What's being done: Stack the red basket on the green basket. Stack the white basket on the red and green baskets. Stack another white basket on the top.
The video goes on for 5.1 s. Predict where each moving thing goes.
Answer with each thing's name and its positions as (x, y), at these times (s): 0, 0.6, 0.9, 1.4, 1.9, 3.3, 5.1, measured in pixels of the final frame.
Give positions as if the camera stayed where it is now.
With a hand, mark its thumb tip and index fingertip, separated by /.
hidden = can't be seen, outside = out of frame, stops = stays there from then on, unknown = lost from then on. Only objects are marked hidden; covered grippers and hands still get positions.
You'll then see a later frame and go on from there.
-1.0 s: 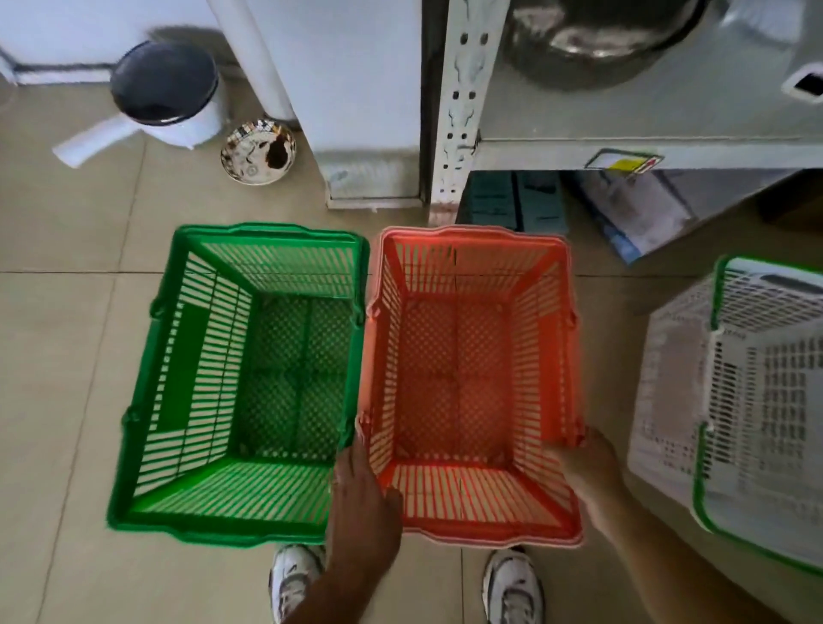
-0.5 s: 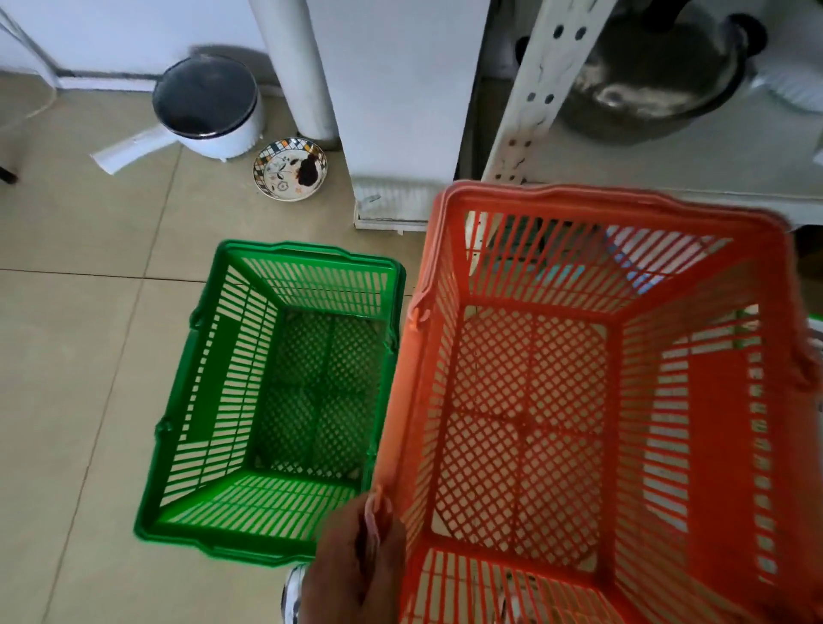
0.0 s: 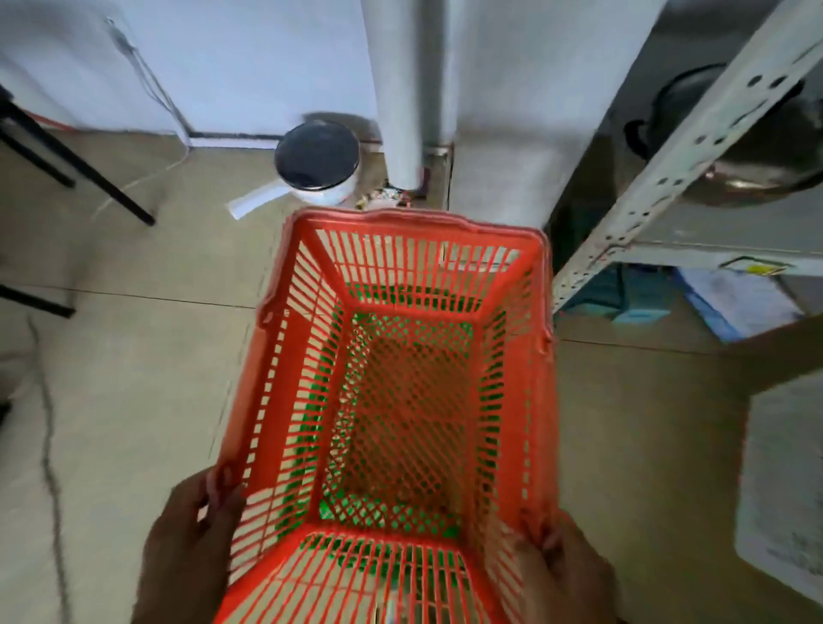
red plastic basket: (401, 418) (409, 436) (489, 455) (610, 448) hidden hidden hidden
white basket with green handles: (787, 482) (787, 482) (787, 482) (787, 482) outside (508, 463) hidden
left hand: (243, 484)/(229, 466) (320, 480)/(315, 456) (392, 493)/(391, 466) (754, 506)/(733, 462) outside (401, 449)/(400, 437) outside
right hand: (501, 531)/(515, 531) (497, 524)/(487, 521) (564, 546)/(561, 538) outside outside (640, 484)/(635, 466) outside

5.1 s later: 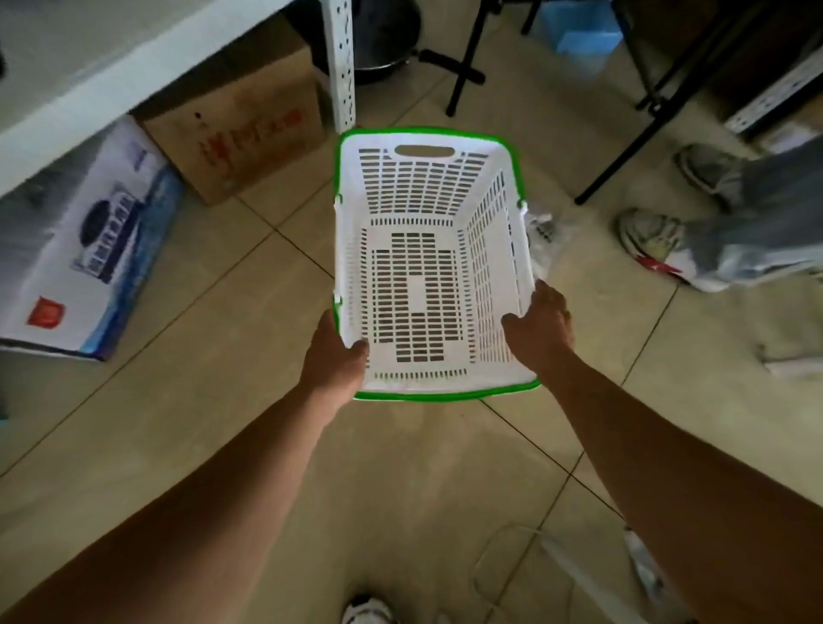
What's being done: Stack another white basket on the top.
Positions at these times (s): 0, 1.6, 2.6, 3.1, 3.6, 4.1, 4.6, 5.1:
white basket with green handles: (427, 268) hidden outside outside outside hidden outside outside

